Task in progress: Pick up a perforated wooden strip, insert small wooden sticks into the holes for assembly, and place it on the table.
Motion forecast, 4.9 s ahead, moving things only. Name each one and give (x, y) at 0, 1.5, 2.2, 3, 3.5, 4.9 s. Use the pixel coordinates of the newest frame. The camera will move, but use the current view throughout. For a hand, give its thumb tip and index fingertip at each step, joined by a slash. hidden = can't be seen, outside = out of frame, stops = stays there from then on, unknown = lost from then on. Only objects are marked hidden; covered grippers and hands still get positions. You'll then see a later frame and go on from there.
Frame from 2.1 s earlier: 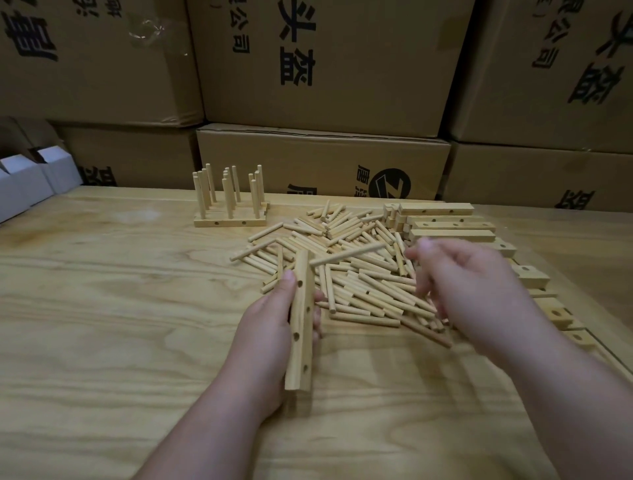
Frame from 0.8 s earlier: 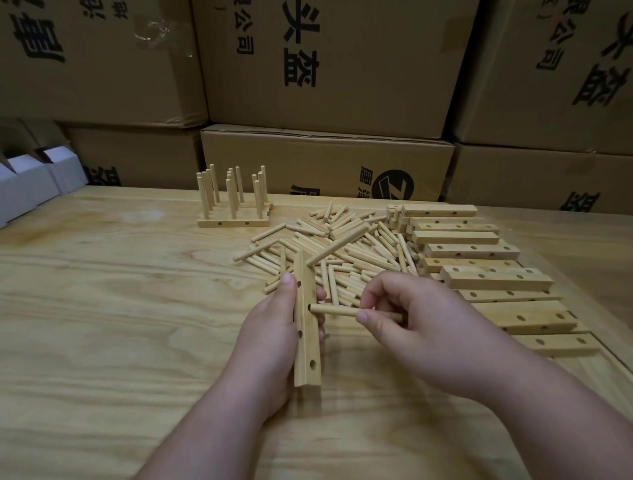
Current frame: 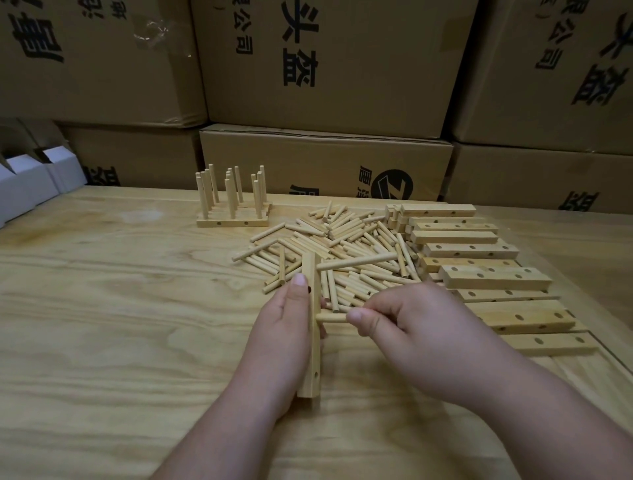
perforated wooden strip: (311, 325) (319, 334) (317, 334) (314, 314) (245, 295) (269, 295)
small wooden stick: (356, 318) (361, 326) (357, 327) (359, 306) (269, 251) (308, 273)
left hand: (295, 271)/(328, 299) (303, 281)/(328, 314) (298, 279)/(325, 312) (296, 270)/(333, 301) (210, 267)/(253, 275) (249, 261)/(292, 282)
right hand: (346, 308)/(375, 338) (333, 318)/(338, 338) (331, 318)/(334, 336) (343, 287)/(345, 281) (319, 349)/(311, 330) (337, 329)/(341, 331)

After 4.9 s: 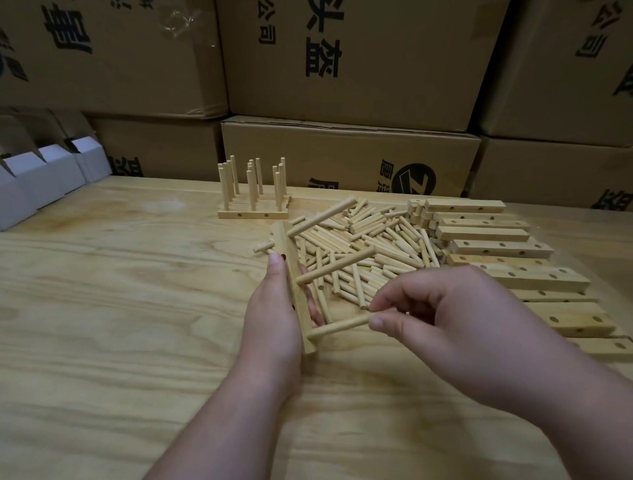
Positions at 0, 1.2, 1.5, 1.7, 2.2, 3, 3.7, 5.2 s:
perforated wooden strip: (295, 287) (293, 288) (292, 286) (293, 287) (295, 285) (250, 206) (253, 219) (254, 216)
small wooden stick: (336, 265) (335, 271) (337, 273) (338, 274) (330, 252) (253, 173) (252, 193) (251, 190)
small wooden stick: (351, 323) (352, 333) (350, 335) (348, 336) (354, 303) (292, 179) (282, 193) (280, 192)
left hand: (275, 252)/(318, 274) (264, 258)/(317, 286) (265, 255)/(317, 278) (268, 254)/(318, 279) (272, 252)/(310, 257) (237, 260)/(259, 241) (244, 265)/(274, 256) (431, 330)/(419, 371)
right hand: (367, 324)/(371, 326) (335, 337)/(336, 345) (338, 338)/(332, 340) (335, 338)/(331, 341) (355, 310)/(367, 272) (288, 208)/(288, 210) (285, 213)/(289, 218) (412, 309)/(378, 259)

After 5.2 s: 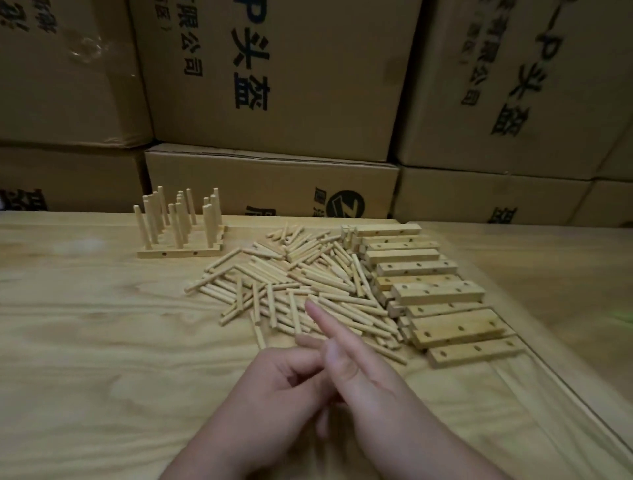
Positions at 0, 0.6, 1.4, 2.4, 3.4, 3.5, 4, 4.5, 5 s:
perforated wooden strip: (477, 350) (482, 343) (366, 373) (258, 350) (287, 360) (296, 363) (293, 345) (324, 322) (296, 365)
small wooden stick: hidden hidden hidden (355, 347) (363, 316) (358, 311) (342, 334) (358, 332) (341, 355)
left hand: (353, 362)/(348, 401) (317, 342)/(304, 346) (280, 313)/(269, 328) (264, 309)/(282, 299) (283, 328)/(311, 312) (296, 329)/(314, 310) (293, 334)/(321, 324) (328, 350)/(324, 358) (311, 336)/(314, 308)
right hand: (330, 351)/(302, 301) (440, 334)/(458, 363) (383, 383)/(372, 372) (333, 352)/(328, 331) (362, 323)/(358, 312) (357, 319)/(351, 306) (330, 346)/(321, 318) (332, 354)/(332, 335) (312, 369)/(306, 366)

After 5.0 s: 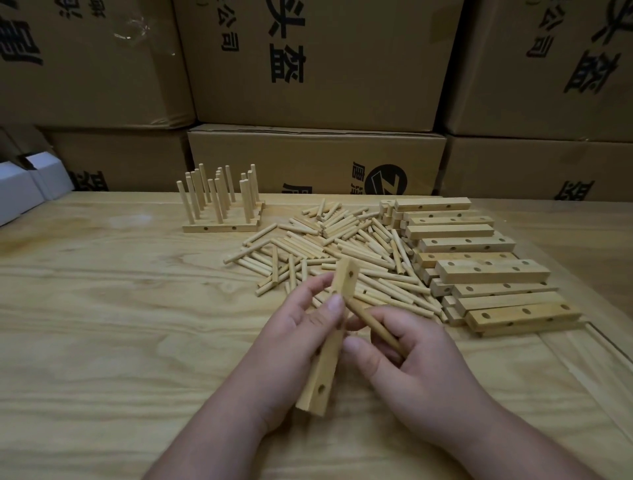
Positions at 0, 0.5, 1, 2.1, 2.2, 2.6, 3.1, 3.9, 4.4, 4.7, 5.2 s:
perforated wooden strip: (328, 336) (315, 366) (317, 369) (315, 377) (314, 379) (313, 380) (312, 385) (296, 307) (288, 303) (289, 304) (302, 307)
small wooden stick: (377, 328) (382, 320) (379, 308) (372, 312) (373, 312) (374, 314) (376, 318) (334, 236) (318, 234) (320, 233) (349, 247)
small wooden stick: hidden hidden hidden hidden hidden hidden hidden (334, 318) (345, 336) (352, 317) (350, 302)
left hand: (344, 305)/(348, 279) (337, 292)/(345, 284) (323, 281)/(349, 317) (326, 282)/(346, 318) (328, 281)/(347, 318) (330, 286)/(352, 321) (334, 289)/(354, 327) (285, 276)/(316, 290) (277, 274)/(307, 284) (276, 274)/(306, 284) (290, 274)/(316, 290)
right hand: (345, 340)/(338, 337) (379, 323)/(369, 332) (365, 315)/(353, 303) (354, 317)/(349, 315) (357, 317)/(351, 316) (356, 317)/(351, 318) (360, 323)/(353, 324) (407, 274)/(384, 267) (347, 345)/(358, 344) (368, 321)/(364, 320) (373, 312)/(365, 304)

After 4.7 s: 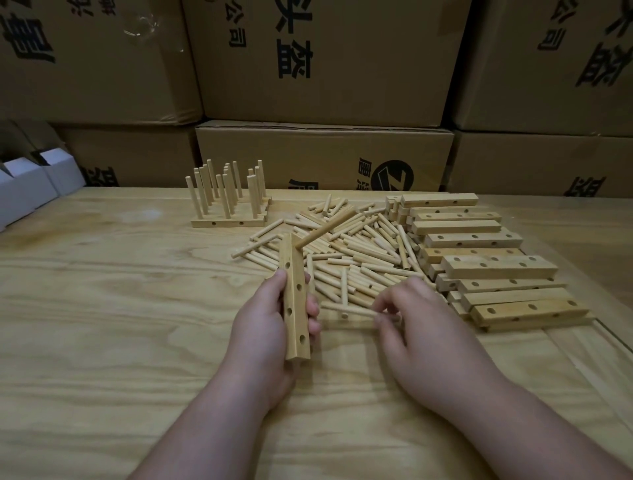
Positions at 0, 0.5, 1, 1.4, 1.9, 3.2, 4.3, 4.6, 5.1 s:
perforated wooden strip: (296, 297) (309, 300) (308, 300) (307, 301) (306, 302) (278, 289) (264, 278) stops
small wooden stick: (326, 228) (356, 242) (365, 254) (357, 248) (358, 251) (303, 219) (299, 215) (298, 215) (291, 219)
small wooden stick: (358, 311) (356, 295) (357, 295) (352, 297) (353, 299) (316, 261) (311, 260) stops
small wooden stick: hidden hidden hidden hidden hidden (349, 301) (326, 320) (326, 309) (322, 315)
left hand: (283, 268)/(313, 278) (297, 268)/(322, 283) (303, 266)/(328, 282) (298, 266)/(323, 283) (298, 266)/(323, 283) (264, 258)/(292, 270) (248, 251)/(273, 254) (248, 251)/(276, 255) (246, 253)/(271, 261)
right hand: (373, 314)/(370, 313) (379, 305)/(371, 297) (382, 298)/(371, 288) (378, 300)/(363, 289) (378, 300)/(363, 300) (350, 311)/(354, 303) (348, 317)/(336, 311) (355, 309)/(345, 301) (348, 318)/(338, 310)

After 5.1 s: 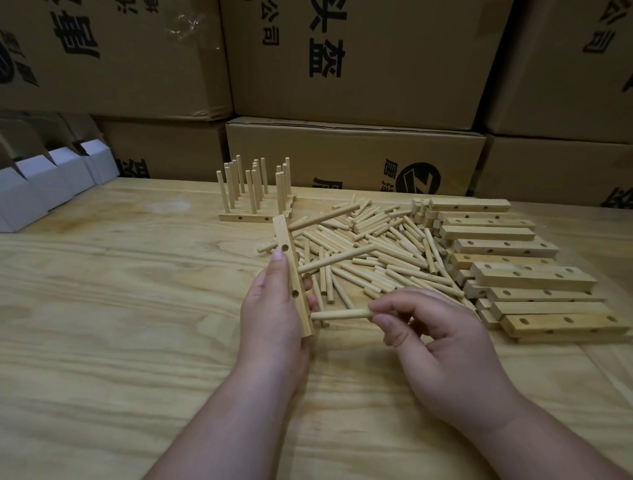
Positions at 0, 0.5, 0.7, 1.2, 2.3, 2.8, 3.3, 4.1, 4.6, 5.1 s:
perforated wooden strip: (294, 276) (297, 277) (301, 277) (294, 276) (304, 279) (269, 265) (238, 216) (254, 222) stops
small wooden stick: (323, 217) (331, 218) (338, 220) (326, 215) (337, 219) (260, 197) (207, 184) (227, 196) stops
small wooden stick: (336, 257) (342, 261) (345, 264) (337, 259) (349, 262) (297, 226) (243, 187) (256, 197) stops
small wooden stick: (352, 314) (354, 313) (356, 313) (351, 315) (360, 314) (334, 261) (277, 191) (283, 198) stops
left hand: (278, 248)/(301, 257) (283, 248)/(306, 260) (286, 250)/(311, 259) (278, 250)/(309, 252) (284, 254)/(317, 258) (249, 251)/(277, 249) (241, 262)/(248, 244) (246, 262)/(264, 246) (248, 268)/(269, 261) (254, 267)/(276, 261)
right hand: (379, 319)/(369, 310) (382, 312)/(372, 299) (380, 313)/(373, 303) (377, 313)/(369, 302) (370, 311)/(369, 299) (298, 302)/(302, 295) (266, 214)/(266, 212) (279, 220)/(284, 224) (274, 224)/(283, 214) (269, 221)/(287, 213)

